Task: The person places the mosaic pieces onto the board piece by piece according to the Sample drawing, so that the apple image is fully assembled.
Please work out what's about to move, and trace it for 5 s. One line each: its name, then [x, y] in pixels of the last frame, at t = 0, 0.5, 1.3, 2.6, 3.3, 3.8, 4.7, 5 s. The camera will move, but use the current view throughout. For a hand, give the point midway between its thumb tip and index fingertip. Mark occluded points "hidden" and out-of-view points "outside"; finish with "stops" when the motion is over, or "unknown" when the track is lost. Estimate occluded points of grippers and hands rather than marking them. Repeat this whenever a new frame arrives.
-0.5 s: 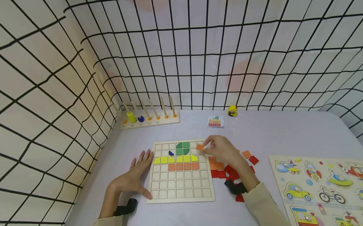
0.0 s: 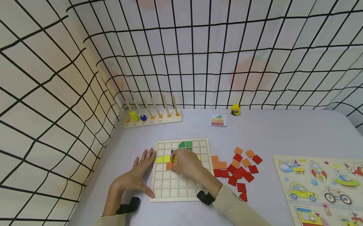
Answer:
orange square tile: [215, 159] [215, 159] [215, 159] [172, 164] [159, 167] stops
orange square tile: [223, 165] [223, 165] [223, 165] [223, 165] [223, 165] [223, 161] [223, 156] [218, 155]
right hand: [175, 166] [171, 167] [215, 161] [176, 164] [164, 167] [200, 155] [227, 156] [222, 155]

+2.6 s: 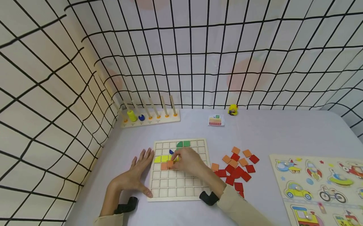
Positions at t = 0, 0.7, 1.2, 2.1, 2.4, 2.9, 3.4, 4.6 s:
orange square tile: [170, 164] [157, 166] stops
orange square tile: [226, 159] [226, 159] [224, 157] [221, 156] [216, 154] [197, 172] stops
orange square tile: [235, 150] [235, 150] [235, 150] [235, 150] [235, 150] [235, 150] [235, 150] [227, 150]
right hand: [174, 164] [162, 167] [198, 155] [224, 156] [219, 154] [201, 173] [202, 168] [230, 150]

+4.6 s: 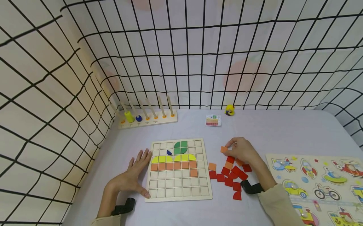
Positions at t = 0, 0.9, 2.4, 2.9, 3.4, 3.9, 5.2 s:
orange square tile: [224, 150] [187, 172] stops
orange square tile: [244, 153] [244, 153] [242, 152] [239, 151] [193, 167] [180, 173] [177, 173]
right hand: [227, 150] [191, 173] [244, 152] [242, 152] [196, 166] [183, 174] [237, 158]

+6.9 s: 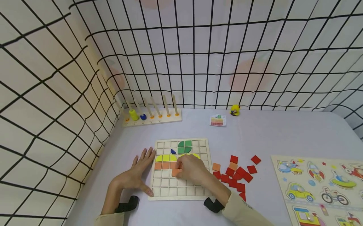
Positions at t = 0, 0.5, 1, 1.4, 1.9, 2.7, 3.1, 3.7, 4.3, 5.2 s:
orange square tile: [217, 167] [217, 167] [217, 167] [217, 167] [219, 165] [189, 170] [167, 174] stops
orange square tile: [233, 166] [233, 166] [233, 166] [233, 166] [233, 166] [233, 166] [233, 166] [233, 166] [226, 163] [216, 159]
right hand: [179, 173] [178, 173] [186, 167] [221, 164] [221, 165] [192, 170] [172, 175] [172, 174] [228, 163] [217, 160]

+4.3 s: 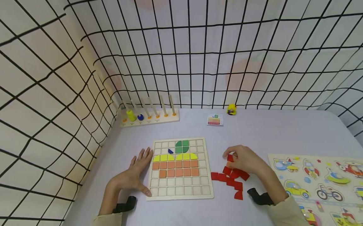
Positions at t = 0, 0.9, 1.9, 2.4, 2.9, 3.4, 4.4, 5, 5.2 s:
orange square tile: [223, 162] [213, 159] [156, 173] stops
red square tile: [227, 171] [227, 171] [227, 171] [227, 171] [227, 171] [224, 170] [198, 177] [195, 180] [196, 181]
right hand: [225, 162] [214, 159] [160, 174] [162, 170] [218, 162] [224, 167] [202, 178] [199, 180] [204, 171]

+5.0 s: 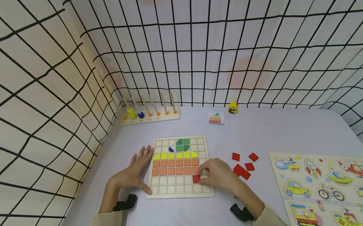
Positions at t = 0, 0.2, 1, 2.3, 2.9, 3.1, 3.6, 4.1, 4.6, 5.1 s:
red square tile: [236, 156] [236, 156] [233, 154] [188, 180] [188, 180] [188, 180] [188, 180] [188, 180] hidden hidden
red square tile: [239, 169] [239, 169] [239, 169] [239, 169] [241, 171] [241, 172] [238, 159] [224, 158] [182, 179] [179, 180]
right hand: [200, 179] [205, 170] [235, 156] [199, 173] [240, 170] [241, 171] [239, 161] [227, 161] [186, 180] [183, 180]

